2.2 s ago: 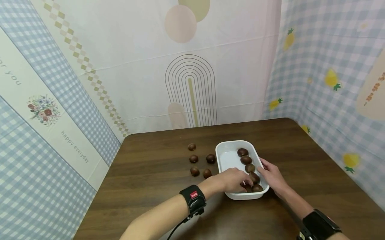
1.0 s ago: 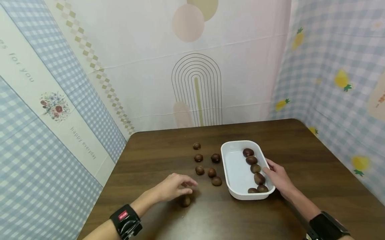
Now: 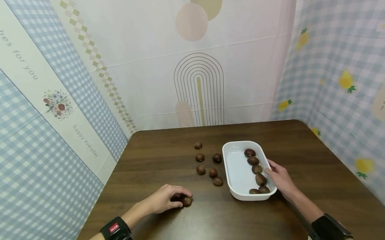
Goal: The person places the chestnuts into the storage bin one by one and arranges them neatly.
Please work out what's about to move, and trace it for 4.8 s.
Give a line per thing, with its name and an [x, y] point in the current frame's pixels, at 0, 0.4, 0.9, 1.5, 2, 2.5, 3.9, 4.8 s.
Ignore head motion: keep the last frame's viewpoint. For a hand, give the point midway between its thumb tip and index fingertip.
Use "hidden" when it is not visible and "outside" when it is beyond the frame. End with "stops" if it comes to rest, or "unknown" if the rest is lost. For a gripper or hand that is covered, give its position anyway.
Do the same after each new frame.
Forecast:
brown chestnut: [187, 201] [187, 201] [192, 198] [211, 173] [236, 171] [247, 179] [251, 184] [251, 184]
left hand: [189, 200] [189, 200] [193, 196] [212, 173] [238, 171] [248, 179] [204, 157] [203, 169]

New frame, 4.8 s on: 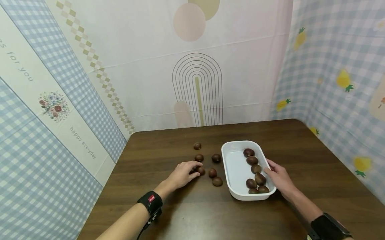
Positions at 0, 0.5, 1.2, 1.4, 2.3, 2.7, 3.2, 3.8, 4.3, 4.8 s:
brown chestnut: [200, 171] [200, 167] [220, 153] [231, 158] [247, 171] [249, 176] stops
left hand: [203, 169] [202, 166] [222, 153] [233, 157] [249, 171] [251, 174] [234, 155] [216, 171] [214, 174] [214, 174]

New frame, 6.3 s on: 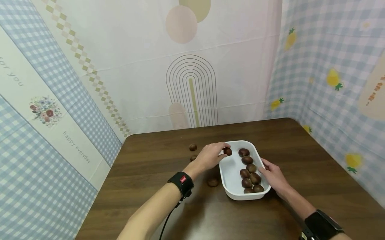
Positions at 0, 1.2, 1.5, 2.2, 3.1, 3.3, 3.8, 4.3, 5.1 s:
reddish-brown chestnut: [227, 151] [240, 165] stops
light brown chestnut: [212, 182] [212, 182] [212, 182] [212, 182] [213, 182] [214, 182] [207, 173] [212, 149] [233, 153]
left hand: [230, 151] [242, 162] [234, 150] [212, 172] [216, 180] [216, 180] [210, 171] [215, 148] [235, 153]

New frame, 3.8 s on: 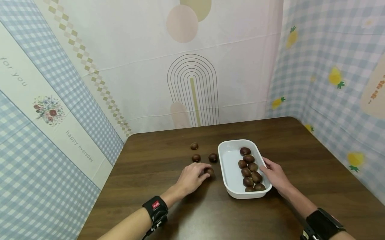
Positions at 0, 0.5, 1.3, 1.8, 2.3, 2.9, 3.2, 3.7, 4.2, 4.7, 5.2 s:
light brown chestnut: [209, 172] [214, 148] [234, 152] [238, 156] stops
brown chestnut: [196, 158] [196, 158] [196, 158] [196, 158] [196, 158] [196, 158] [196, 158] [196, 158] [195, 158] [205, 148] [229, 159]
left hand: [212, 170] [217, 147] [236, 152] [238, 154] [230, 140] [209, 148] [203, 153] [199, 157] [198, 156] [209, 148] [232, 160]

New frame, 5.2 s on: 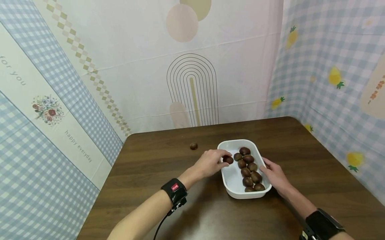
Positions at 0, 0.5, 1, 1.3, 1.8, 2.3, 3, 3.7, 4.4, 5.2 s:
brown chestnut: [229, 159] [238, 180] [240, 186] stops
dark brown chestnut: [212, 157] [212, 157] [212, 157] [212, 157] [212, 157] [212, 157] [212, 157] [212, 157] [215, 148] [233, 166]
left hand: [232, 160] [241, 181] [242, 187] [244, 178] [216, 144] [206, 147] [214, 155] [214, 154] [218, 147] [237, 166]

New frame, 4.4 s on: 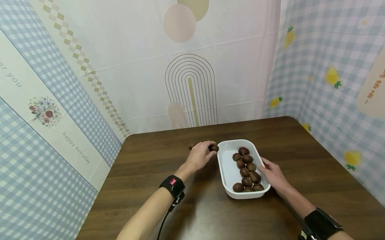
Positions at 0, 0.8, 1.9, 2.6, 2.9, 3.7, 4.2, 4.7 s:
dark brown chestnut: [214, 148] [232, 166] [237, 178] stops
small brown chestnut: [191, 147] [191, 147] [191, 147] [191, 147] [191, 147] [193, 145] [194, 147] [198, 142]
left hand: [217, 147] [236, 166] [237, 166] [194, 155] [189, 152] [194, 145] [196, 146] [201, 142]

